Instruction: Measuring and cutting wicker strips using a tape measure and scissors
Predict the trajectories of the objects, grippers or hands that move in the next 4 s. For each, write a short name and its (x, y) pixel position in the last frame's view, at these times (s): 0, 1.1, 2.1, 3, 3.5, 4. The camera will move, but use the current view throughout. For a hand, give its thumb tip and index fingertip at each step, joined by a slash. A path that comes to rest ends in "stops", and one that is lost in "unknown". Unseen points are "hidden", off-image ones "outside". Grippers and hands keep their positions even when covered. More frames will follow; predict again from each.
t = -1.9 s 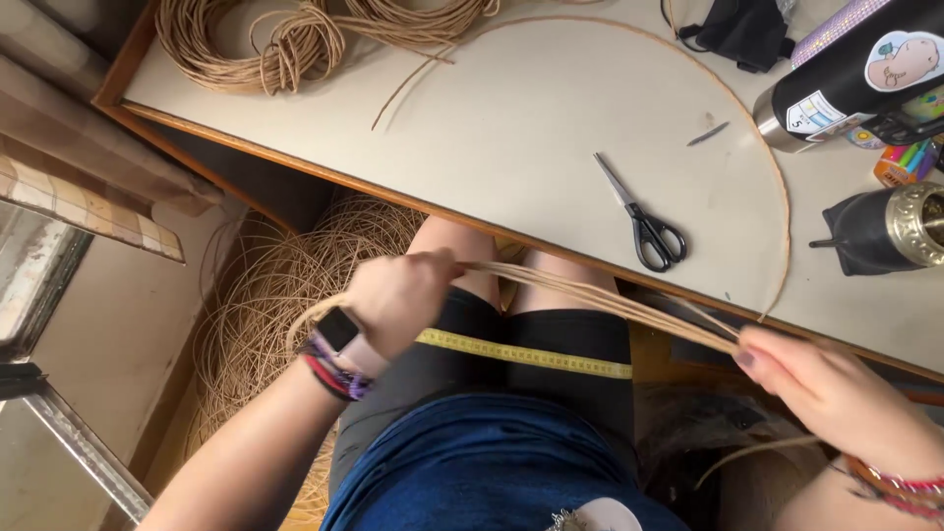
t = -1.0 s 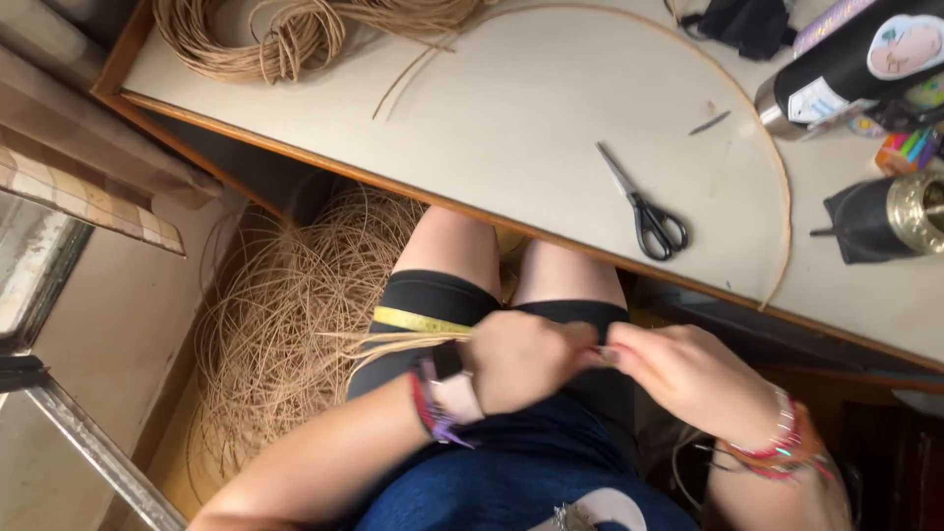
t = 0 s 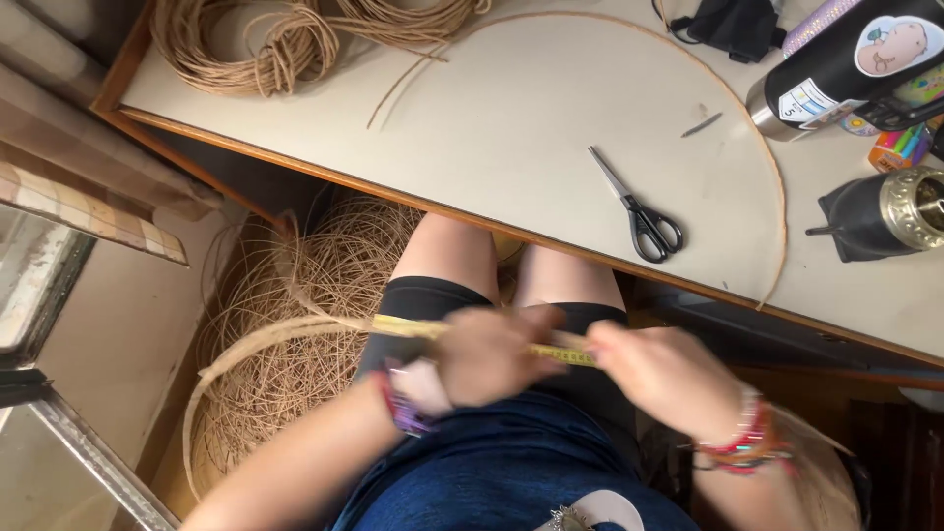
black-handled scissors: (637, 211) (625, 217) (598, 330) (630, 170) stops
yellow tape measure: (553, 351) (553, 351) (553, 351) (553, 351) (553, 351) (433, 351)
bundle of wicker strips: (561, 339) (523, 281) (547, 334) (554, 285) (306, 294) hidden
long wicker strip: hidden hidden hidden hidden (495, 297) (455, 298)
left hand: (549, 357)/(526, 312) (511, 299)/(509, 316) (525, 350)/(510, 371) (536, 310)/(524, 338) (382, 266)/(380, 242) (451, 343)/(441, 327)
right hand: (606, 353)/(611, 356) (643, 270)/(649, 219) (600, 365)/(569, 360) (603, 250)/(587, 224) (538, 321)/(532, 321) (500, 321)/(485, 311)

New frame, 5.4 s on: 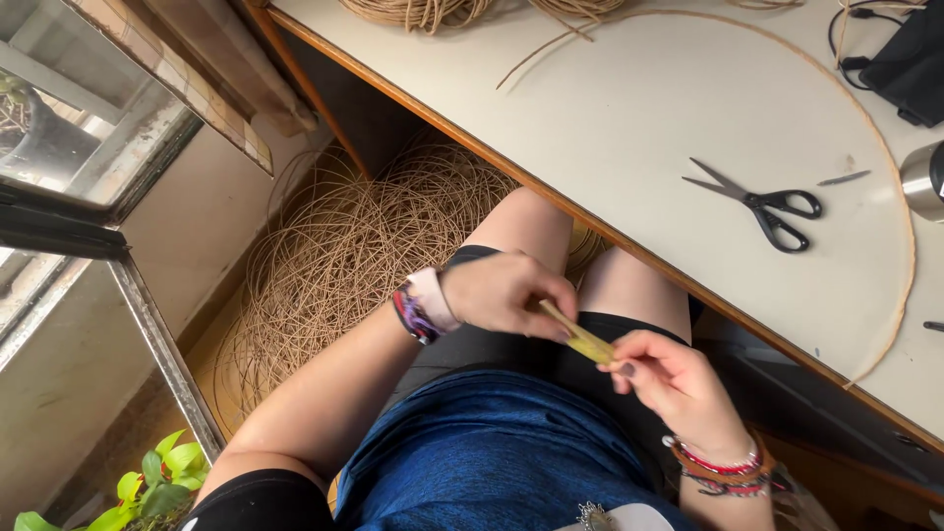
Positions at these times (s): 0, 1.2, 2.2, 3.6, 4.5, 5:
yellow tape measure: (587, 344) (578, 307) (592, 352) (520, 331) (629, 392) (617, 387)
long wicker strip: (568, 322) (584, 301) (596, 345) (647, 405) (634, 384) (616, 381)
left hand: (563, 336)/(567, 327) (537, 245)/(529, 251) (500, 283)/(496, 287) (647, 414)/(643, 391) (573, 368)/(549, 377) (560, 361)/(543, 366)
right hand: (624, 363)/(614, 371) (633, 367)/(619, 356) (694, 412)/(677, 410) (670, 419)/(661, 424) (707, 427)/(703, 410) (680, 420)/(676, 412)

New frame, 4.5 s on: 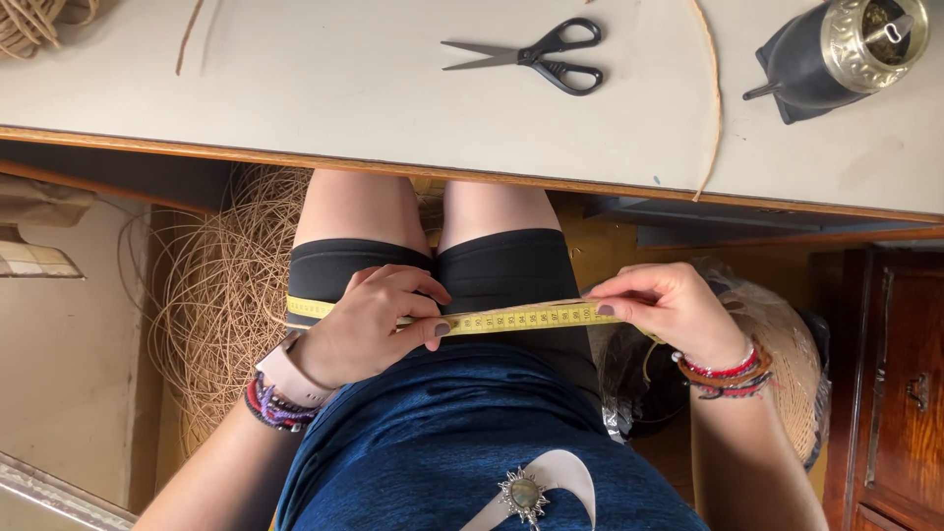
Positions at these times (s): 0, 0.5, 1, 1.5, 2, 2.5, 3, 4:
yellow tape measure: (509, 319) (508, 313) (359, 298) (422, 345) stops
long wicker strip: (513, 307) (508, 306) (536, 291) (473, 244) (519, 294) (500, 256) (478, 231) (518, 266)
left hand: (445, 326)/(429, 346) (448, 315)/(436, 328) (534, 298)/(529, 299) (443, 215)/(455, 216) (497, 291)/(465, 213) (385, 264)/(344, 246) (338, 256)/(325, 241) (490, 280)/(487, 274)
right hand: (599, 307)/(589, 294) (580, 310)/(573, 304) (545, 295)/(536, 295) (504, 267)/(488, 284) (562, 297)/(562, 308) (646, 281)/(627, 282) (631, 277)/(615, 277) (541, 264)/(536, 275)

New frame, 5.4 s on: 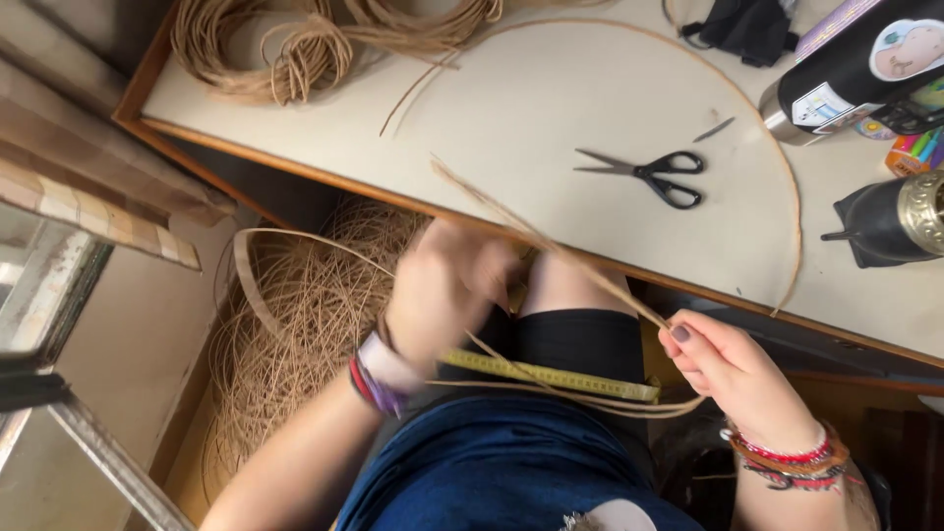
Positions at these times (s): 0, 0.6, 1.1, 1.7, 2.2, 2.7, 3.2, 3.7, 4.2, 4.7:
yellow tape measure: (543, 375) (543, 375) (543, 375) (543, 375) (543, 375) (543, 375) (434, 336) (541, 349) (575, 363) (582, 358)
long wicker strip: (590, 273) (584, 302) (575, 306) (552, 311) (509, 308) (286, 304) hidden hidden hidden hidden
long wicker strip: hidden hidden hidden hidden hidden (451, 278) (433, 292) (476, 289) (503, 298) (498, 293)
left hand: (502, 249)/(482, 237) (454, 283)/(450, 282) (441, 297)/(438, 304) (458, 314)/(456, 303) (465, 312)/(462, 311) (379, 307)/(394, 261) (500, 343)/(494, 336) (566, 371)/(580, 363) (571, 379)/(588, 374) (561, 363)/(571, 355)
right hand: (672, 325)/(668, 353) (722, 355)/(730, 379) (695, 348)/(707, 371) (644, 340)/(651, 353) (557, 296)/(539, 308) (472, 285)/(471, 293) (529, 316)/(520, 321) (599, 339)/(588, 338) (600, 337)/(586, 349) (602, 341)/(590, 347)

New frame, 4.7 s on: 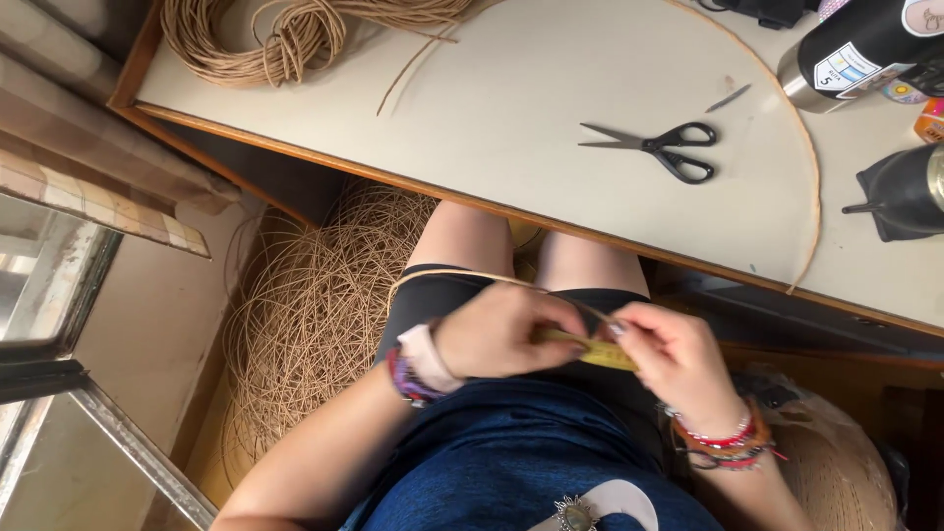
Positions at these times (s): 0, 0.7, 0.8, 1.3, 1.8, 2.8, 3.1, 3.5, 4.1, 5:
yellow tape measure: (597, 351) (573, 315) (570, 315) (567, 327) (527, 299) (538, 325) (525, 353) (570, 366) (555, 356) (512, 359)
long wicker strip: (509, 280) (496, 268) (494, 275) (492, 275) (520, 287) (537, 313) (508, 350) (569, 355) (555, 346) (513, 347)
left hand: (574, 352)/(585, 344) (561, 310)/(572, 315) (559, 304)/(576, 316) (554, 304)/(565, 324) (380, 232)/(399, 241) (413, 293)/(406, 297) (450, 311)/(450, 293) (558, 351)/(557, 349) (491, 334)/(487, 338) (431, 331)/(425, 337)
right hand: (617, 328)/(604, 334) (580, 305)/(560, 291) (576, 304)/(556, 285) (577, 322)/(557, 294) (666, 349)/(655, 354) (656, 347)/(644, 346) (623, 363)/(614, 365) (602, 363)/(593, 364) (633, 365)/(619, 364) (604, 368)/(592, 364)

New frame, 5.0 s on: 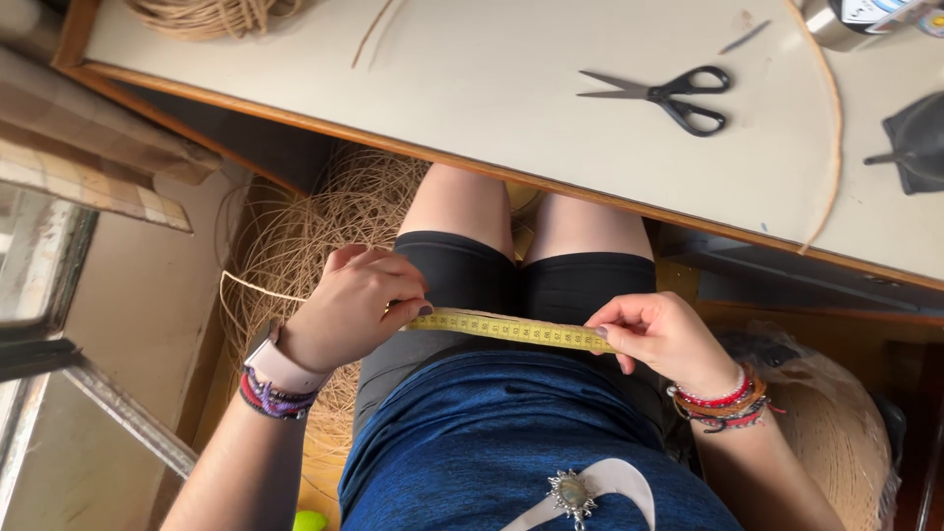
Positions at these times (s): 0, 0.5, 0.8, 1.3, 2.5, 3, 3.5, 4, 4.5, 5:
black-handled scissors: (658, 94) (658, 94) (658, 94) (631, 111) (605, 299) (657, 169) (653, 152) stops
yellow tape measure: (509, 329) (538, 323) stops
long wicker strip: (509, 317) (536, 303) (548, 284) (567, 199) (591, 270) (564, 237) (585, 200) (602, 226) (562, 219) (631, 306)
left hand: (423, 303)/(417, 309) (527, 311)/(522, 314) (523, 282)/(521, 290) (543, 207)/(546, 215) (582, 281)/(576, 317) (562, 253)/(558, 280) (587, 222)/(588, 246) (615, 231)/(626, 225) (409, 139)/(421, 133) (587, 300)/(586, 303)
right hand: (604, 335)/(592, 332) (550, 314)/(539, 311) (608, 260)/(590, 238) (665, 150)/(661, 94) (598, 348)/(582, 325) (660, 221)/(668, 181) (642, 242)/(613, 252) (606, 268)/(598, 310) (726, 299)/(698, 299) (672, 311)/(660, 313)

